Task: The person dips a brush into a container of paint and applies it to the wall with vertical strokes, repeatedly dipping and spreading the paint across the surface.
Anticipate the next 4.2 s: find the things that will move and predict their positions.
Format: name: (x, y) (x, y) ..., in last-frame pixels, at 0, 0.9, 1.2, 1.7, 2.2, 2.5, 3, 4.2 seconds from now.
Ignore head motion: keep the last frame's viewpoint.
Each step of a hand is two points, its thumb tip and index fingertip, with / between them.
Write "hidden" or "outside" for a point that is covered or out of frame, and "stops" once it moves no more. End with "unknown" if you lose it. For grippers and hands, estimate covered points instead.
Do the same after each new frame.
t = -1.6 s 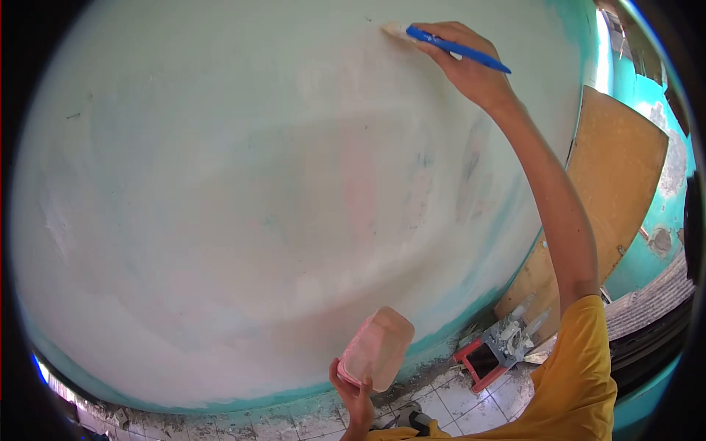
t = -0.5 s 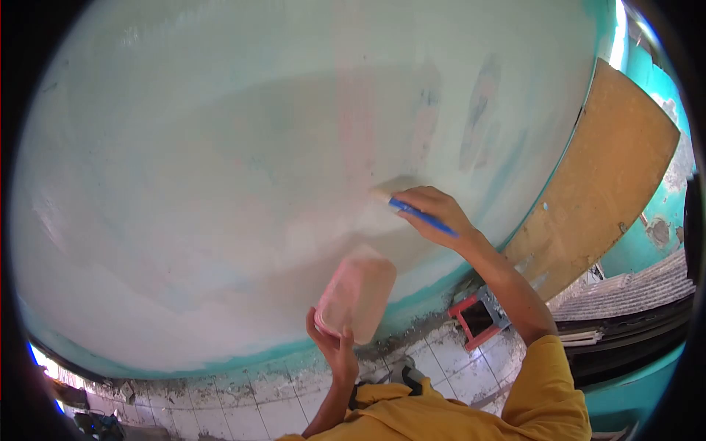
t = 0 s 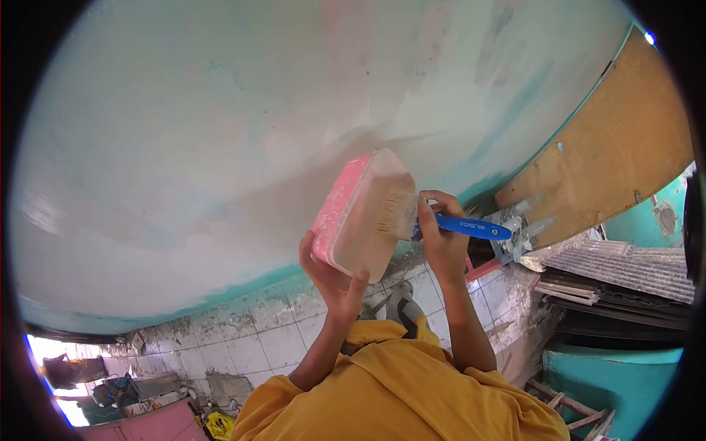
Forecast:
blue-handled paintbrush: (439, 222) (495, 176) outside outside (468, 51) hidden (458, 67) (459, 103)
pink plastic paint container: (363, 215) (363, 218) (372, 207) (399, 198) (409, 218) (399, 211) (375, 210) hidden
left hand: (364, 267)/(302, 233) (359, 268)/(306, 235) (370, 258)/(312, 230) (405, 242)/(344, 229) (418, 258)/(361, 248) (406, 254)/(346, 243) (379, 252)/(323, 237) unknown
right hand: (419, 205)/(422, 194) (494, 157)/(494, 146) outside outside (465, 40)/(449, 23) unknown

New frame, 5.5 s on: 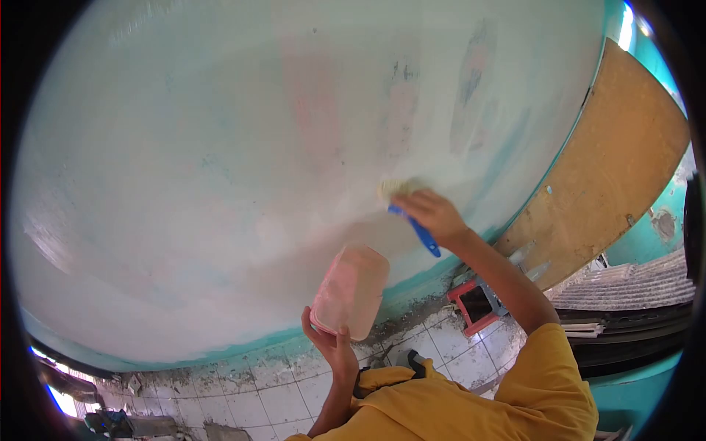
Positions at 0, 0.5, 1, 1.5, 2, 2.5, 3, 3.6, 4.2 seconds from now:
blue-handled paintbrush: (408, 218) (422, 157) (446, 249) (430, 291) (458, 290) (513, 116) (465, 164) (453, 191) (456, 175)
pink plastic paint container: (350, 292) (350, 293) (356, 287) (384, 293) stops
left hand: (344, 324)/(305, 309) (343, 325)/(307, 310) (354, 325)/(307, 306) (393, 337)/(339, 307) (391, 331)/(336, 306) (384, 325)/(333, 302) unknown
right hand: (411, 210)/(398, 191) (423, 160)/(413, 138) (426, 245)/(428, 225) (413, 279)/(420, 272) (448, 277)/(448, 272) (494, 118)/(501, 94) (458, 162)/(448, 149) (452, 182)/(441, 168) (453, 164)/(440, 148)

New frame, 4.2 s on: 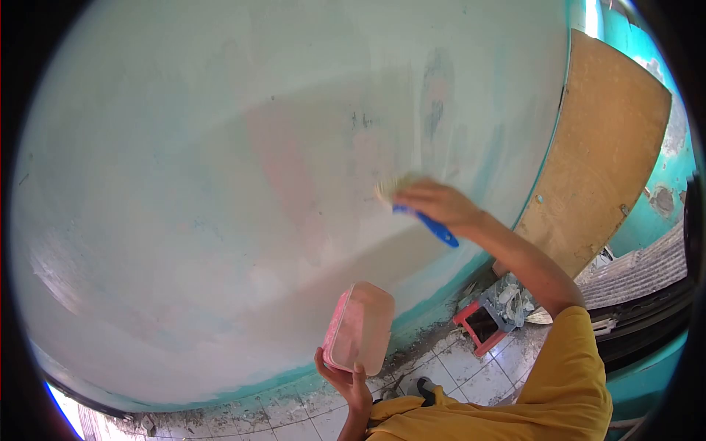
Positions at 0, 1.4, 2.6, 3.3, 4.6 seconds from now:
blue-handled paintbrush: (415, 214) (431, 203) (434, 92) (426, 161) (418, 172)
pink plastic paint container: (359, 329) (362, 328) (397, 323) (382, 325) (375, 323)
left hand: (358, 363)/(317, 349) (362, 364)/(319, 347) (405, 356)/(357, 353) (390, 357)/(348, 358) (382, 355)/(341, 354)
right hand: (412, 203)/(396, 190) (424, 197)/(414, 184) (433, 99)/(422, 80) (422, 164)/(416, 146) (414, 173)/(411, 154)

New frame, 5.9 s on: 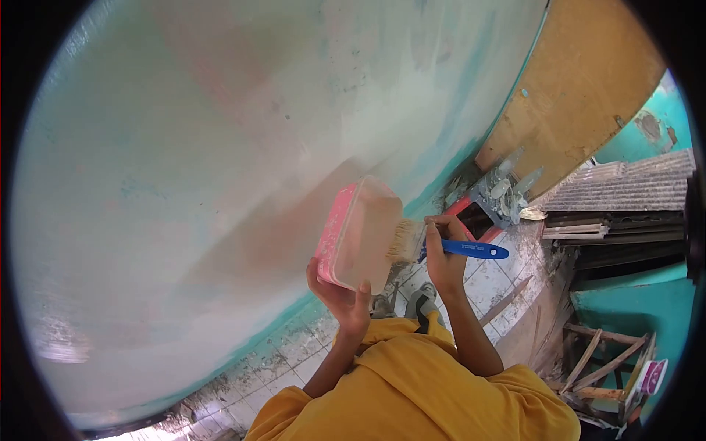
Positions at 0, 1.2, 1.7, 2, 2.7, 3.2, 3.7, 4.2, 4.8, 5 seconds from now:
blue-handled paintbrush: (443, 245) (455, 61) (444, 80) (430, 138) (425, 168) (417, 171) (413, 120) (416, 80) (414, 91) (399, 188)
pink plastic paint container: (360, 235) (348, 254) (348, 251) (348, 250) (356, 245) (350, 244) (340, 243) (333, 244) (321, 246) (320, 243)
left hand: (369, 282)/(310, 259) (350, 297)/(299, 279) unknown
right hand: (430, 225)/(428, 220) (453, 48)/(443, 45) (439, 64)/(434, 66) (433, 115)/(428, 112) (425, 144)/(423, 141) (417, 151)/(416, 145) (416, 105)/(415, 96) (414, 78)/(413, 66) (414, 85)/(413, 72) (399, 167)/(400, 161)

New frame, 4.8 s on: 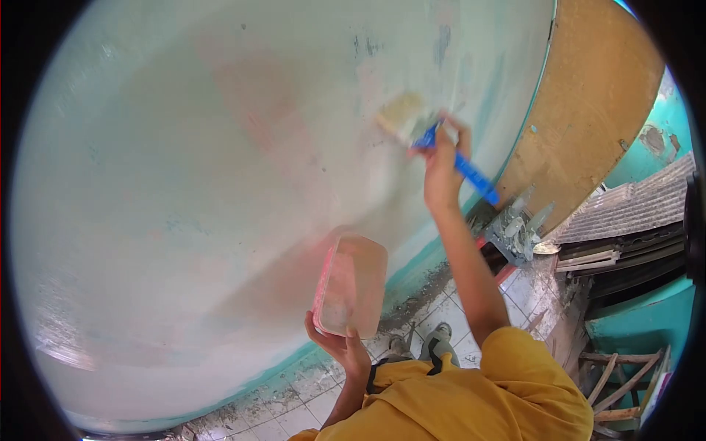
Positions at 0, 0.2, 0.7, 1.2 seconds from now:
blue-handled paintbrush: (436, 144) (420, 232) (413, 220) (419, 182)
right hand: (436, 139)/(435, 126) (420, 213)/(421, 206) (417, 202)/(418, 191) (422, 170)/(424, 157)

